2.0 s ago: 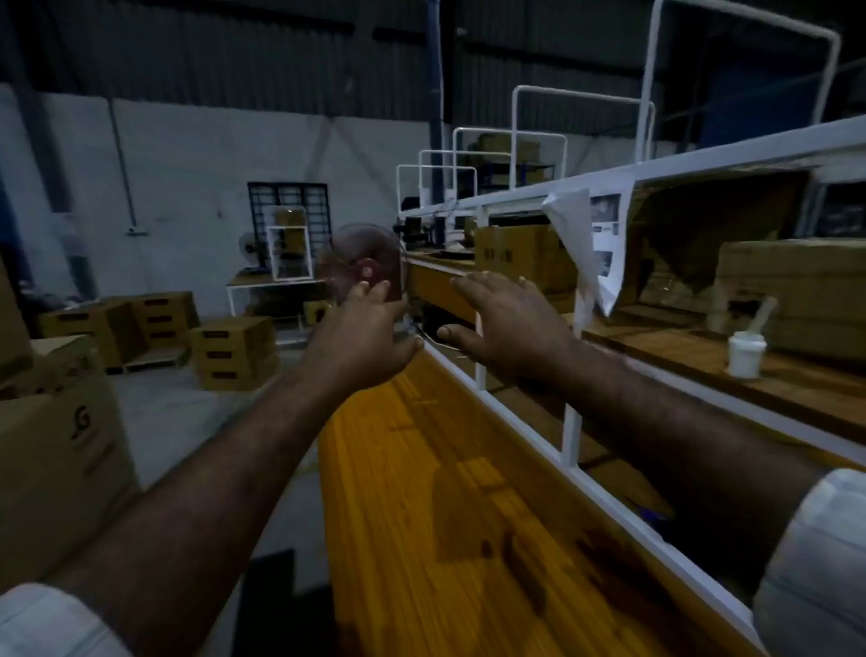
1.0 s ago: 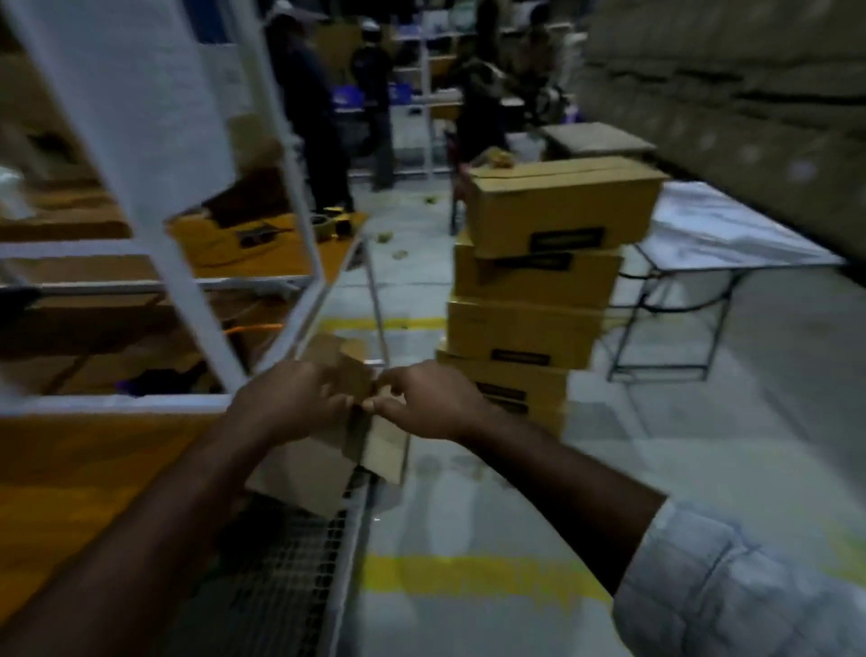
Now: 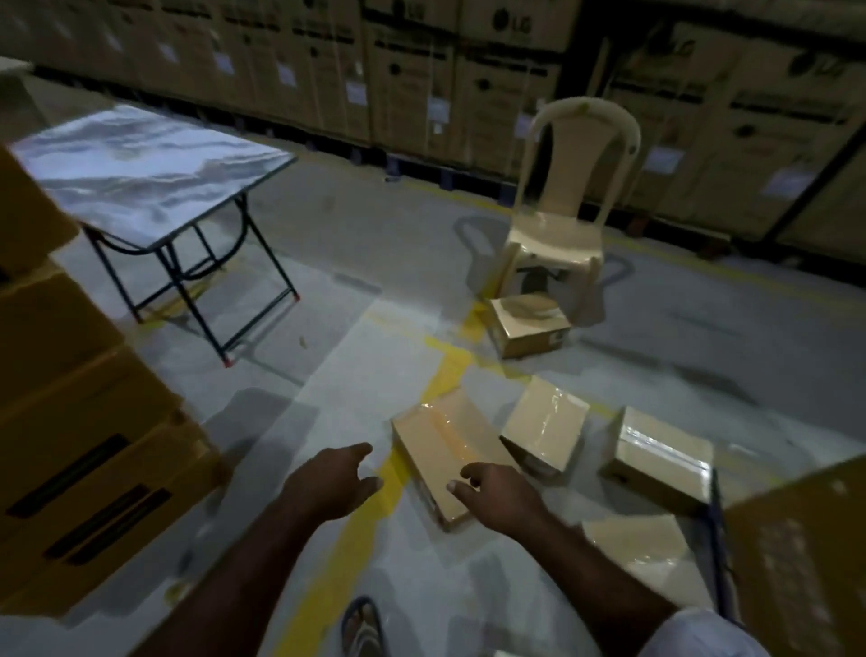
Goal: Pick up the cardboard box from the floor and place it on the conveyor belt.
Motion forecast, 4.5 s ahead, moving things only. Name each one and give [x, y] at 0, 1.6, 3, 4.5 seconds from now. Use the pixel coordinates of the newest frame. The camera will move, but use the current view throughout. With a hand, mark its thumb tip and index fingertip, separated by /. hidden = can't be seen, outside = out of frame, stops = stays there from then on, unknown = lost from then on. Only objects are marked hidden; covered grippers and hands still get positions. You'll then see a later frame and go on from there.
long cardboard box with striped hazard diamond: [453, 454] [449, 437] [347, 294] hidden
left hand: [382, 478]/[368, 441] [462, 504]/[462, 510] [278, 271]/[261, 269] unknown
right hand: [449, 481]/[462, 472] [494, 457]/[516, 460] [353, 256]/[377, 251] unknown

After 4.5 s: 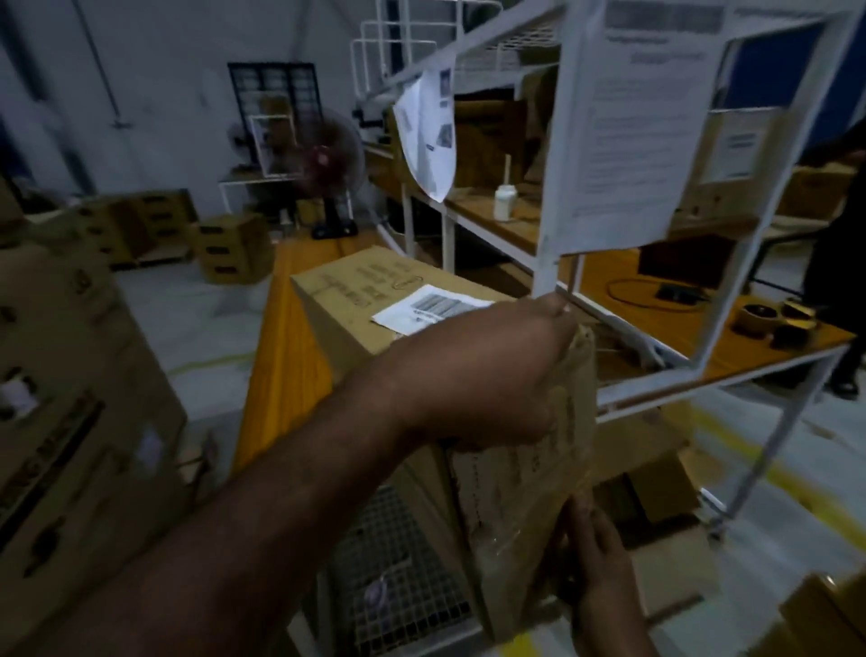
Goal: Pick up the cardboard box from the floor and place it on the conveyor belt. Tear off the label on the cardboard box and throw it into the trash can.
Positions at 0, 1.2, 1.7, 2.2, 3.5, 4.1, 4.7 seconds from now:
long cardboard box with striped hazard diamond: [453, 406] [413, 303] stops
large white barcode label: [433, 310] [414, 264] [407, 266] [409, 262] [412, 258] [415, 254] [413, 248]
left hand: [548, 394]/[582, 318] [406, 259]/[391, 245] [408, 262]/[401, 258] [411, 256]/[409, 247] [414, 253]/[411, 230] [418, 268]/[421, 250] [415, 264]/[420, 249]
right hand: [581, 489]/[562, 482] [414, 260]/[424, 277] [403, 258]/[407, 270] [405, 258]/[405, 265] [406, 252]/[411, 247] [414, 251]/[409, 237] [413, 245]/[411, 227]

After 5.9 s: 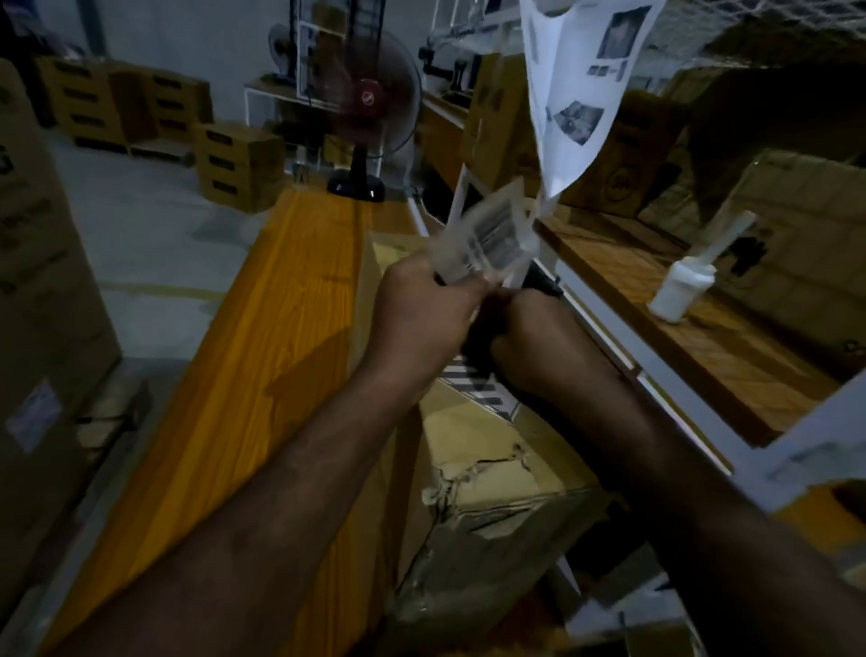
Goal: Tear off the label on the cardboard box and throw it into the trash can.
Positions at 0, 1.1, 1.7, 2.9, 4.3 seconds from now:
long cardboard box with striped hazard diamond: [467, 440] [467, 440] [467, 440] [303, 444] [352, 280]
large white barcode label: [484, 241] [448, 228] [476, 244] [50, 233] [267, 248]
left hand: [489, 268]/[489, 255] [455, 259]/[445, 243] [475, 268]/[461, 249] [38, 258]/[25, 249] [268, 254]/[264, 254]
right hand: [472, 334]/[460, 330] [475, 418]/[471, 412] [387, 457]/[468, 371] [351, 464]/[448, 354] [394, 297]/[400, 297]

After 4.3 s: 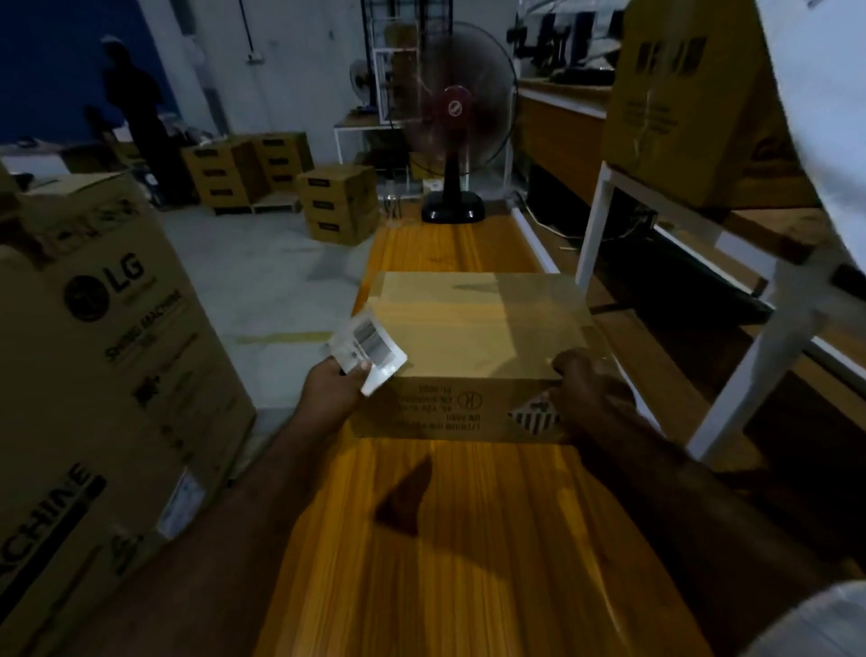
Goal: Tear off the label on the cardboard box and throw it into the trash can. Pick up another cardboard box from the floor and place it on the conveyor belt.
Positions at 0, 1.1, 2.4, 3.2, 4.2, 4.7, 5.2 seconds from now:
right hand: [541, 389]/[550, 387] outside unknown

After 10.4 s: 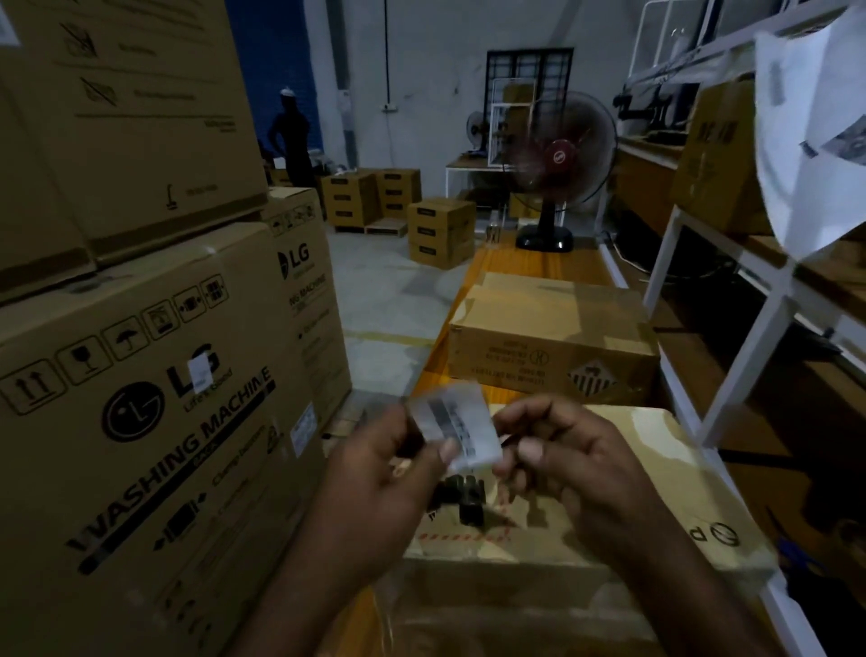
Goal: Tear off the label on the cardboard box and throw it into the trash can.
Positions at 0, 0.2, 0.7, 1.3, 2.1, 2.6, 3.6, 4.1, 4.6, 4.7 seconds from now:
Pico cardboard box: [568, 522] [568, 522] [568, 522] [568, 522] [568, 522] [548, 443] [562, 283] [537, 278] stops
small white barcode label: [455, 427] [430, 344] [437, 361] [435, 358] [422, 360] [434, 319] [512, 272] [492, 336] [303, 481] [256, 527]
left hand: [452, 439]/[465, 424] [437, 368]/[439, 359] [439, 375]/[442, 369] [439, 372]/[444, 368] [431, 377]/[434, 372] [441, 337]/[448, 335] [513, 277]/[513, 275] [498, 346]/[504, 346] [298, 490]/[301, 490] [233, 538]/[244, 536]
right hand: [507, 452]/[497, 428] [462, 498]/[478, 494] [449, 511]/[485, 518] [437, 508]/[420, 489] [516, 485]/[514, 483] [680, 409]/[700, 388] [622, 332]/[650, 322] [514, 348]/[514, 348] [334, 480]/[330, 484] [289, 519]/[286, 522]

